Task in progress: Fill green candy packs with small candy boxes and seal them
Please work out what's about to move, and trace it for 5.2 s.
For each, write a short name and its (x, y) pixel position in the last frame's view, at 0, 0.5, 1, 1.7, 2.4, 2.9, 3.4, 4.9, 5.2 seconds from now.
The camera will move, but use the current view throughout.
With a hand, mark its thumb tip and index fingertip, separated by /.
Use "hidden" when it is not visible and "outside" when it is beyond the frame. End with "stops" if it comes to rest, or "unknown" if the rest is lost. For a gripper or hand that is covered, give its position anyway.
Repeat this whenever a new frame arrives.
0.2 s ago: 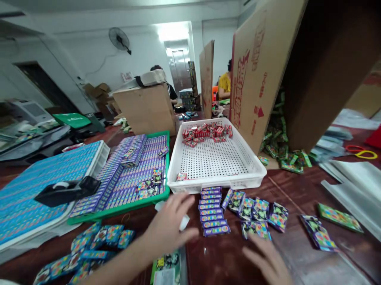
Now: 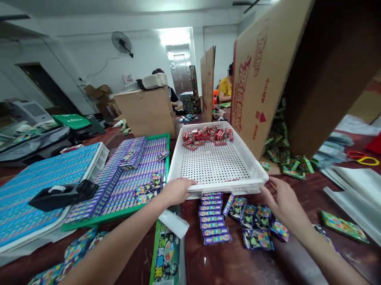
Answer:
white basket of red candy boxes: (214, 158) (211, 156) (209, 143) (212, 152) (215, 160) stops
bunch of red candy boxes: hidden hidden hidden (189, 160) (201, 156) (195, 152) hidden (262, 256) (275, 277)
left hand: (190, 193)/(196, 182) (188, 195)/(196, 185) (188, 198)/(198, 187) (189, 196)/(196, 187) (198, 161)/(202, 149) (195, 154)/(201, 145) unknown
right hand: (261, 189)/(266, 179) (255, 169)/(260, 167) (258, 172)/(263, 168) (256, 169)/(261, 168) (302, 185)/(304, 167) (262, 134)/(263, 126) (266, 150)/(267, 143) outside outside

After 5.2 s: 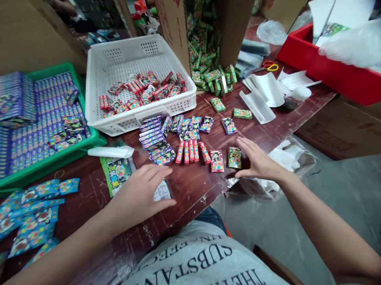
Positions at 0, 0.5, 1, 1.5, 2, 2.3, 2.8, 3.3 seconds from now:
green candy pack: (156, 192) (158, 209) (152, 217) (155, 210) (159, 217) (155, 220) stops
red candy box: (217, 161) (201, 205) (167, 210) hidden hidden hidden hidden hidden
green candy box: (235, 158) (215, 202) (177, 208) (160, 196) hidden hidden hidden hidden
left hand: (178, 197)/(178, 171) (168, 226)/(166, 192) (162, 235)/(155, 200) (161, 220)/(144, 193) (117, 212)/(114, 199) (96, 209)/(101, 209) (101, 203)/(105, 202) (102, 207)/(105, 207)
right hand: (234, 174)/(235, 140) (210, 216)/(194, 191) (179, 234)/(165, 199) (168, 220)/(155, 191) (134, 199)/(129, 192) (125, 200)/(125, 193) (112, 196)/(118, 196) (104, 153)/(113, 156)

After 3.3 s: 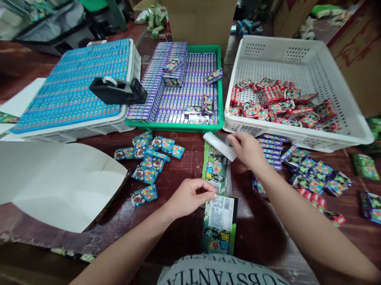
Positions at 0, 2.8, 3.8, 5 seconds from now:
green candy pack: (220, 225) outside (227, 262) (235, 249)
left hand: (218, 197)/(216, 197) (244, 220)/(243, 209) (233, 221)/(224, 208) (220, 212)/(221, 211)
right hand: (226, 143)/(225, 147) (374, 258)/outside (233, 209)/(239, 184) (241, 222)/(251, 195)

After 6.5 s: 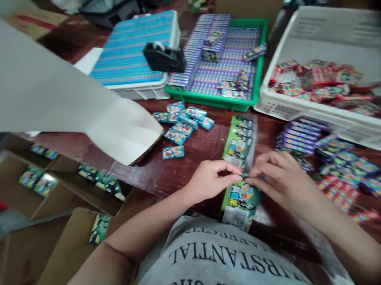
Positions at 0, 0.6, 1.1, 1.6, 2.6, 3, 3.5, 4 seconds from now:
green candy pack: (241, 203) (147, 184) (153, 174) stops
green candy pack: (238, 150) (238, 150) (236, 156) (237, 168) (209, 170) (189, 188) (182, 175) (216, 171)
bunch of red candy boxes: (341, 196) (341, 196) (341, 196) (341, 196) (341, 196) (341, 196) (341, 196) (333, 185)
blue candy box: (173, 152) (177, 151) (197, 156) (197, 156) (197, 156) (197, 156) (205, 152) (285, 192)
left hand: (242, 179)/(243, 176) (145, 155)/(146, 154) (239, 163)/(231, 140) (248, 163)/(250, 156) (219, 165)/(214, 158) (182, 173)/(186, 170) (172, 165)/(178, 163) (222, 189)/(229, 170)
right hand: (249, 182)/(251, 177) (185, 164)/(181, 156) (234, 148)/(241, 134) (249, 159)/(251, 145) (229, 159)/(230, 143) (197, 177)/(198, 178) (214, 163)/(202, 139) (301, 193)/(335, 166)

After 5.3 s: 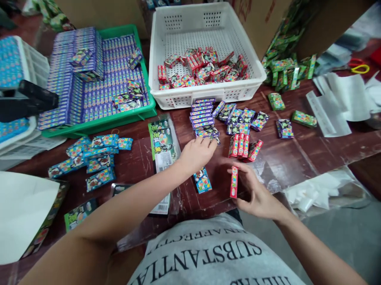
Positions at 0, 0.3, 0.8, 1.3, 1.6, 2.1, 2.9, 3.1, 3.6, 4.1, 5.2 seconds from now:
green candy pack: (142, 199) (142, 199) (142, 199) (142, 199) (142, 199) (142, 199) (142, 199) (142, 199) (146, 205) (152, 217) (171, 202)
blue candy box: (202, 181) (202, 181) (202, 181) (202, 181) (202, 181) (202, 181) (202, 181) (202, 181) (202, 181) (188, 187) hidden
red candy box: (234, 182) (246, 184) (244, 181) (244, 181) (246, 181) (249, 181) (259, 191) (250, 185) (238, 190) hidden (220, 185)
purple candy box: (210, 139) (224, 155) (224, 173) (232, 179) (240, 182) (246, 184) (258, 188) (248, 188) (226, 189) (201, 195) (204, 191)
green candy box: (276, 101) (276, 101) (276, 101) (275, 98) (300, 97) (264, 181) (267, 182) (267, 185) (250, 183) (232, 180) hidden
left hand: (210, 148)/(214, 142) (216, 156)/(220, 144) (218, 187)/(231, 166) (229, 189)/(236, 163) (251, 199)/(248, 165) (253, 192)/(261, 165) (259, 199)/(256, 179) (258, 200)/(258, 176) (157, 222)/(174, 186) (171, 224)/(161, 192) (191, 214)/(186, 182)
right hand: (236, 197)/(234, 164) (246, 198)/(250, 168) (285, 149)/(294, 125) (272, 101)/(272, 93) (298, 108)/(311, 80) (266, 195)/(267, 169) (272, 193)/(269, 171) (270, 193)/(267, 172) (241, 204)/(238, 178) (195, 200)/(179, 177) (216, 200)/(200, 181)

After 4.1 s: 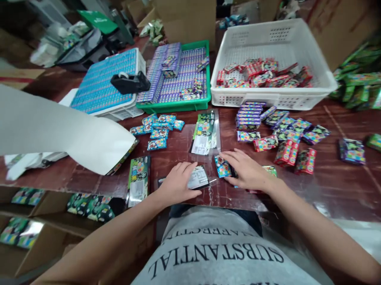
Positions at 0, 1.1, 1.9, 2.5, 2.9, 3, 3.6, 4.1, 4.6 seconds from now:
green candy pack: (186, 180) (202, 176) (211, 174) (208, 168) (208, 169) (205, 168) (210, 170) (211, 165) (209, 157)
red candy box: hidden (252, 178) (242, 176) (240, 167) (238, 167) (238, 166) (232, 164) hidden hidden
green candy box: (269, 172) hidden (256, 171) (256, 165) (254, 167) (254, 167) (241, 161) (237, 149) (225, 139)
left hand: (198, 193)/(198, 164) (217, 192)/(220, 163) (226, 190)/(230, 163) (225, 181)/(227, 154) (223, 180)/(223, 155) (221, 178)/(221, 153) (224, 181)/(224, 155) (227, 170)/(222, 144) (224, 164)/(212, 135)
right hand: (225, 180)/(218, 155) (245, 188)/(234, 166) (248, 185)/(238, 162) (246, 177)/(243, 153) (244, 179)/(241, 158) (244, 177)/(242, 157) (247, 175)/(237, 154) (245, 162)/(231, 146) (238, 149)/(216, 139)

